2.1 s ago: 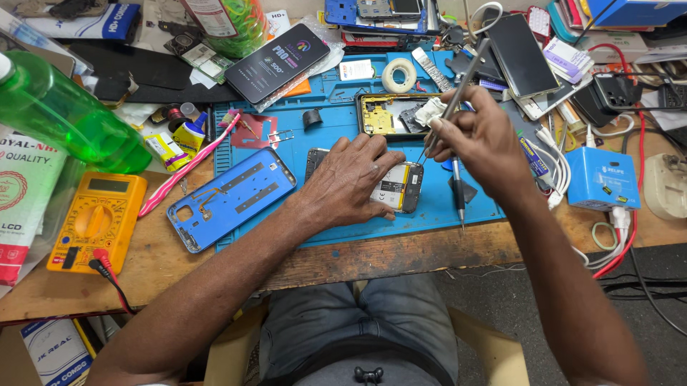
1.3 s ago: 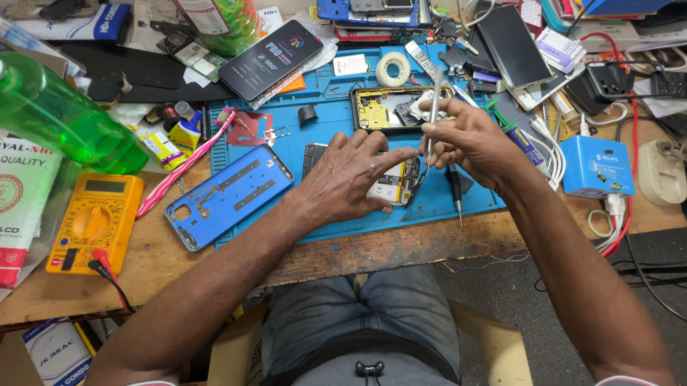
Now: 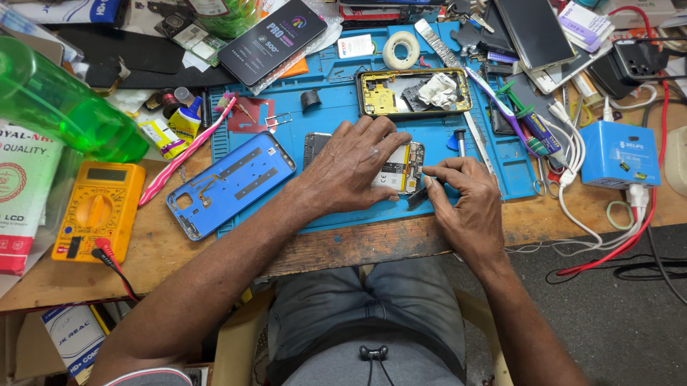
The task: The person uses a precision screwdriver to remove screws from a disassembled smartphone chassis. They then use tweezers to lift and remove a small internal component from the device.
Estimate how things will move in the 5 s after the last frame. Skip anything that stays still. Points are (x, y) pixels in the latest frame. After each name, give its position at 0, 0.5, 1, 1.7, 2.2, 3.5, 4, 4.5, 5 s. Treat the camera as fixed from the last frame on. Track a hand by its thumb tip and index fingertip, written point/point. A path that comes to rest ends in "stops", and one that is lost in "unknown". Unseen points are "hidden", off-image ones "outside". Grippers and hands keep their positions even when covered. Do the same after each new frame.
metal tweezers: (479, 144) (479, 144) (479, 144) (479, 144) (479, 144) (492, 146) (499, 159) (467, 136) (467, 138)
open smartphone chassis with battery: (364, 164) (364, 166) (361, 163) (356, 174) (356, 174) (356, 174) (356, 174) (346, 169) (347, 169)
left hand: (394, 204)/(410, 138) (393, 203)/(404, 138) (396, 197)/(412, 154) (403, 159)/(412, 158) (410, 158)/(419, 157) (397, 158)/(395, 161) (379, 158)/(399, 160) (372, 202)/(384, 163) (367, 198)/(385, 163)
right hand: (427, 181)/(426, 170) (448, 184)/(446, 170) (474, 180)/(474, 163) (493, 195)/(496, 177) (531, 180)/(533, 164) (477, 153)/(482, 143) (491, 150)/(474, 147) (447, 134)/(442, 132) (452, 134)/(446, 134)

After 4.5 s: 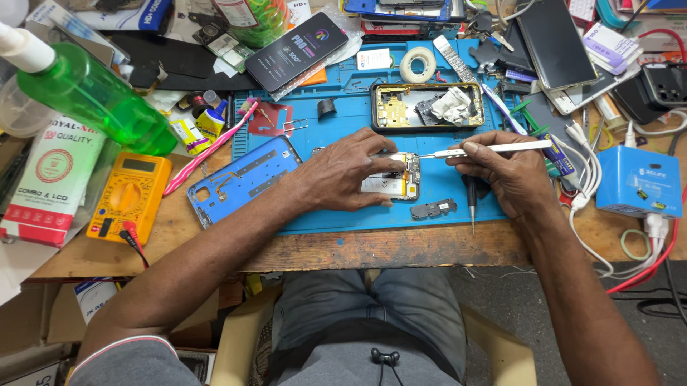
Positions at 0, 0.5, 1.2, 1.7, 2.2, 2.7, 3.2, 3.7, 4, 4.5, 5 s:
metal tweezers: (488, 149) (485, 151) (484, 153) (526, 159) (503, 165) stops
black precision screwdriver: (471, 193) (471, 193) (471, 193) (471, 193) (472, 182) (494, 135) (454, 140) (452, 144) (453, 143) (438, 138) (437, 134)
left hand: (388, 209)/(402, 171) (383, 204)/(403, 171) (385, 206)/(408, 173) (386, 202)/(403, 168) (398, 190)/(416, 162) (412, 167)/(399, 163) (408, 156)/(405, 158) (405, 157)/(406, 160) (404, 157)/(407, 160) (403, 156)/(404, 161) (434, 156)/(445, 117)
right hand: (468, 146)/(463, 145) (473, 146)/(467, 146) (481, 147)/(473, 147) (534, 138)/(542, 113) (464, 192)/(478, 164) (481, 149)/(556, 93) (444, 150)/(495, 111) (439, 157)/(479, 115) (438, 157)/(478, 117) (425, 152)/(450, 114) (429, 148)/(435, 100)

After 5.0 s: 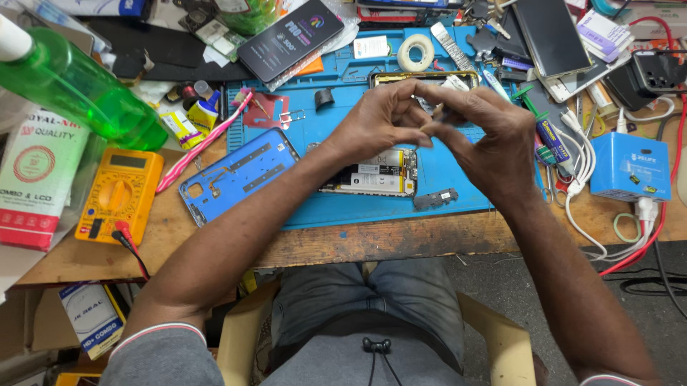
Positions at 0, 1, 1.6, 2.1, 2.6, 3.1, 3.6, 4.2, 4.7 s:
black precision screwdriver: (435, 116) (441, 122) (454, 117) (464, 121) (503, 117) (482, 137) (492, 141) stops
left hand: (427, 142)/(437, 102) (441, 140)/(455, 92) (441, 155)/(451, 97) (416, 143)/(425, 124) (428, 152)/(424, 147) (400, 186)/(420, 141) (388, 202)/(415, 157) (388, 199)/(411, 159) (394, 195)/(413, 144)
right hand: (425, 132)/(431, 83) (428, 128)/(436, 76) (428, 135)/(438, 84) (444, 137)/(473, 72) (480, 125)/(541, 72) (455, 164)/(457, 154) (420, 174)/(431, 175) (417, 172)/(431, 174) (425, 172)/(433, 171)

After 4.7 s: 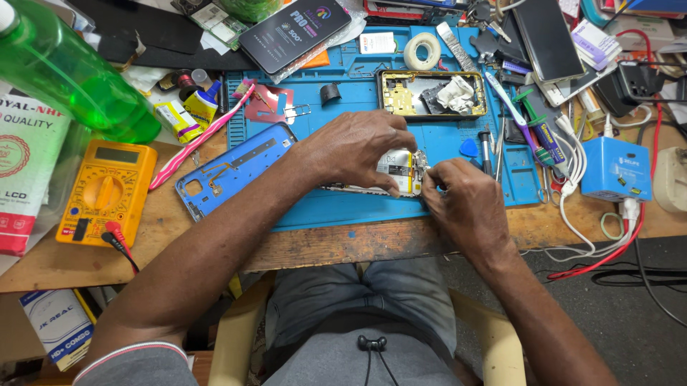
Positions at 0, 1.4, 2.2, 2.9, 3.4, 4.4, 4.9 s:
small circuit board: (420, 168) (410, 152) (439, 147) (449, 158) (465, 150) (439, 119) (442, 131)
left hand: (392, 204)/(413, 152) (406, 151)/(398, 151) (429, 153)/(423, 155) (447, 159)/(435, 180) (455, 135)/(439, 162) (425, 102)/(426, 129) (438, 138)/(444, 137)
right hand: (424, 181)/(431, 181) (432, 166)/(430, 151) (446, 165)/(450, 142) (459, 154)/(449, 150) (467, 171)/(454, 138) (477, 172)/(480, 135) (484, 155)/(487, 141)

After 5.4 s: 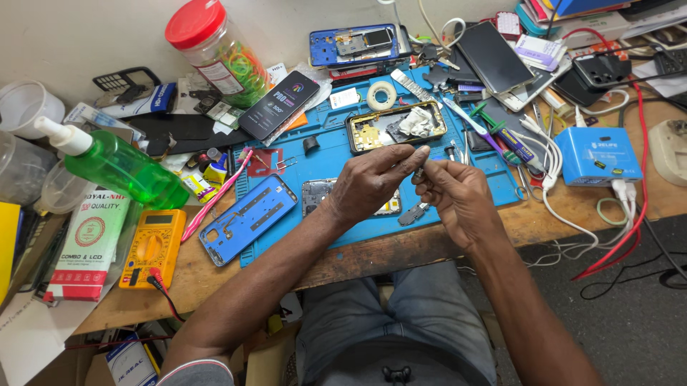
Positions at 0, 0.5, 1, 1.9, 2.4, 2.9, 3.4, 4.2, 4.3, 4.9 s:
small circuit board: (422, 161) (420, 169) (425, 165) (429, 175) (450, 185) (449, 176) (446, 177) (441, 171) stops
left hand: (409, 169)/(429, 150) (415, 159)/(420, 154) (421, 159)/(422, 159) (424, 170)/(424, 171) (432, 188)/(438, 184) (435, 182)/(439, 177) (430, 178)/(437, 174) (429, 176)/(434, 168) stops
right hand: (434, 165)/(423, 171) (442, 162)/(430, 166) (567, 172)/(511, 151) (486, 179)/(502, 151) (471, 184)/(463, 177) (469, 180)/(469, 170) (464, 186)/(464, 176) (513, 189)/(500, 161) (515, 189)/(501, 161) (479, 183)/(472, 168)

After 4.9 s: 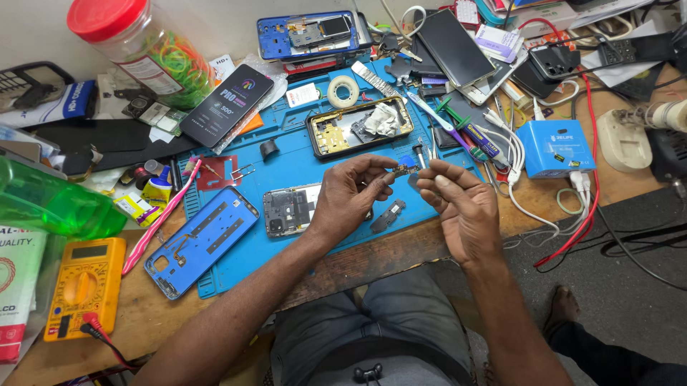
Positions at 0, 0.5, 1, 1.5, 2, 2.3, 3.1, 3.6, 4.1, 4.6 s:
small circuit board: (399, 173) (406, 174) (401, 170) (402, 171) (401, 172) (401, 172) (358, 134) (355, 127) (358, 131) (351, 124)
left hand: (389, 176)/(396, 164) (390, 179)/(397, 167) (391, 176)/(393, 168) (389, 176)/(392, 168) (390, 176)/(392, 169) (390, 177)/(391, 169) (338, 134)/(348, 124) (352, 137)/(353, 133) (349, 138)/(353, 131) (343, 132)/(348, 122)
right hand: (443, 180)/(435, 164) (428, 182)/(426, 171) (443, 180)/(437, 160) (442, 181)/(437, 161) (442, 184)/(437, 163) (442, 183)/(436, 163) (375, 141)/(377, 127) (365, 139)/(363, 125) (369, 139)/(367, 127) (382, 153)/(376, 144)

